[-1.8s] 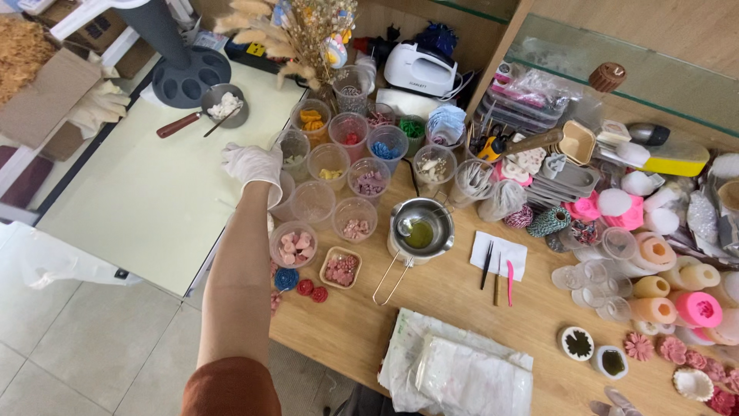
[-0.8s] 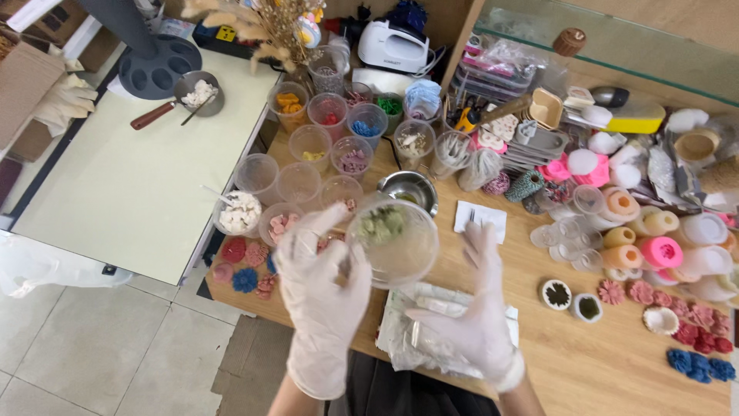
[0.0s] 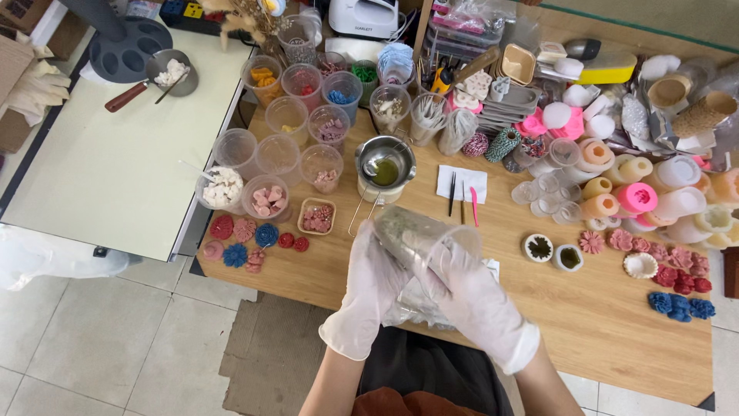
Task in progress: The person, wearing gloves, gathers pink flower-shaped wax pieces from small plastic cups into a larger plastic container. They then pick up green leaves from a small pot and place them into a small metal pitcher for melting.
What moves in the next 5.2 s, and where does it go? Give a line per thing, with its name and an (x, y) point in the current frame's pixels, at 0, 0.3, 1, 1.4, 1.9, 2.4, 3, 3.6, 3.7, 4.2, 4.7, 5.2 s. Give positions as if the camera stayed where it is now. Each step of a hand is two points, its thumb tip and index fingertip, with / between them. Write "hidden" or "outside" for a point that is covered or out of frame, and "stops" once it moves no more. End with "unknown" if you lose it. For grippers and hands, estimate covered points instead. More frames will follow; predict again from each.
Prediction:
clear plastic cup of green wax pieces: (423, 243) (423, 256) (418, 260) (403, 273) (384, 275) (368, 260) (361, 256) (356, 254) (357, 252) (395, 270) (419, 284) (189, 48)
handful of green wax pieces: hidden hidden hidden hidden hidden (357, 262) (390, 163) (382, 164) stops
left hand: (366, 219)/(397, 209) (380, 236)/(389, 217) (370, 234)/(387, 217) (363, 254)/(381, 240) (345, 259)/(365, 250) (333, 256)/(356, 251) (319, 259)/(346, 257) (314, 262)/(344, 257) (318, 262)/(345, 258) (361, 270)/(395, 271) (436, 329)/(419, 238) (221, 65)/(145, 18)
right hand: (424, 272)/(416, 240) (423, 259)/(405, 247) (419, 275)/(406, 256) (409, 275)/(387, 261) (374, 280)/(367, 281) (376, 256)/(367, 257) (389, 167)/(388, 161) (398, 156)/(394, 147) (402, 150)/(396, 144) (395, 315)/(382, 231) (404, 346)/(419, 238) (496, 281)/(504, 239)

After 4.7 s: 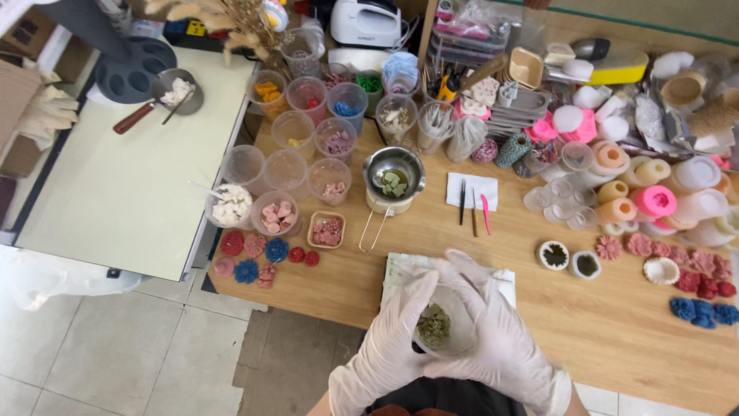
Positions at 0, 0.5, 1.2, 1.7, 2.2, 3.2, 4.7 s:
clear plastic cup of green wax pieces: (441, 320) (209, 85) (245, 115) (256, 115) (266, 115) stops
left hand: (457, 358)/(437, 265) (233, 94)/(159, 54) (259, 125)/(222, 80) (272, 133)/(234, 83) (304, 179)/(283, 159) (381, 208)/(388, 213) (533, 297)/(531, 237)
right hand: (425, 378)/(437, 266) (515, 300)/(521, 256) (519, 291)/(522, 256) (507, 290)/(522, 254) (537, 290)/(555, 256) (569, 318)/(571, 290) (615, 281)/(617, 260)

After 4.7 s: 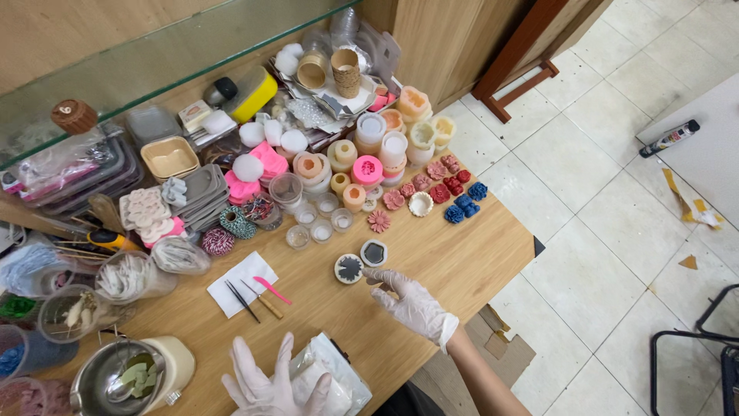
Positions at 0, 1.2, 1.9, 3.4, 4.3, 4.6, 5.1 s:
round peach silicone mold: (391, 121) (391, 121) (391, 121) (399, 97) outside (286, 415) (286, 415)
left hand: (328, 379)/(279, 339) (302, 387)/(259, 358) (304, 382)/(277, 365) (321, 385)/(297, 374) outside outside outside
right hand: (375, 292)/(366, 269) (382, 312)/(375, 293) (377, 327)/(369, 309) (425, 102)/(401, 100) outside (287, 408)/(273, 395) (205, 361)/(200, 326)

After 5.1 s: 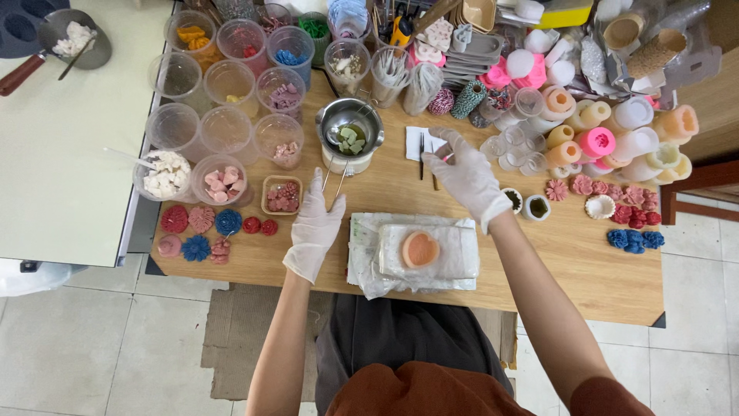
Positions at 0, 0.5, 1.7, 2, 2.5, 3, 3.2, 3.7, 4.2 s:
small metal spoon: (337, 132) (357, 125) (339, 129) (348, 139) (357, 130) (358, 129) (345, 121) (335, 115) (333, 118)
left hand: (341, 197)/(315, 168) (343, 194)/(324, 161) (344, 191)/(330, 161) (345, 191)/(331, 159) (343, 188)/(327, 154) (341, 189)/(327, 155) (337, 188)/(325, 152) (327, 190)/(318, 153) (325, 187)/(315, 150)
right hand: (428, 161)/(436, 137) (364, 119)/(381, 118) (350, 120)/(346, 115) (358, 128)/(352, 120) (362, 119)/(361, 114) (364, 124)/(364, 120) (362, 124)/(357, 114) (355, 122)/(353, 117) (353, 125)/(347, 119)

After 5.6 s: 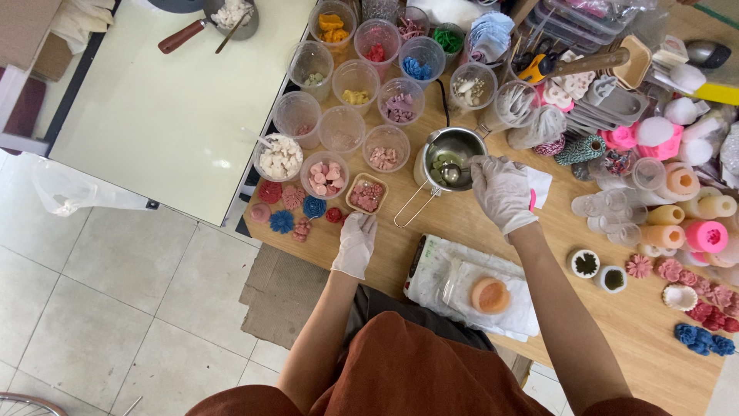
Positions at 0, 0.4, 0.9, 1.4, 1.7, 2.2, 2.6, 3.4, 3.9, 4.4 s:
small metal spoon: (457, 172) (459, 171) (468, 167) (475, 157) (480, 150) (471, 154) (479, 149) (460, 156) (471, 149) (468, 162)
left hand: (357, 214)/(363, 211) (372, 214)/(370, 207) (432, 209)/(434, 169) (418, 203)/(425, 168) (412, 202)/(422, 163) (410, 203)/(422, 163) (415, 202)/(425, 166) (421, 207)/(429, 171) stops
right hand: (474, 167)/(471, 162) (474, 166)/(472, 160) (481, 159)/(479, 152) (475, 174)/(467, 165) (487, 161)/(481, 152) (484, 156)/(486, 151) (486, 152)/(488, 144) (476, 158)/(476, 155) (485, 152)/(486, 150) (482, 159)/(484, 155)

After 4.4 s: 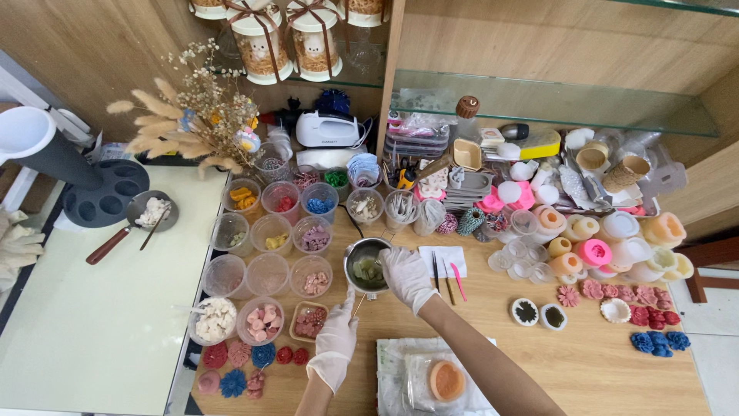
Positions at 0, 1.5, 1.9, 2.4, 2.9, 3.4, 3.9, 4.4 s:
right hand: (383, 261)/(384, 258) (383, 264)/(386, 261) (383, 265)/(380, 259) (387, 267)/(389, 264) (381, 268)/(382, 264) (386, 276)/(387, 273) (383, 274)/(387, 273) (376, 275)/(383, 273)

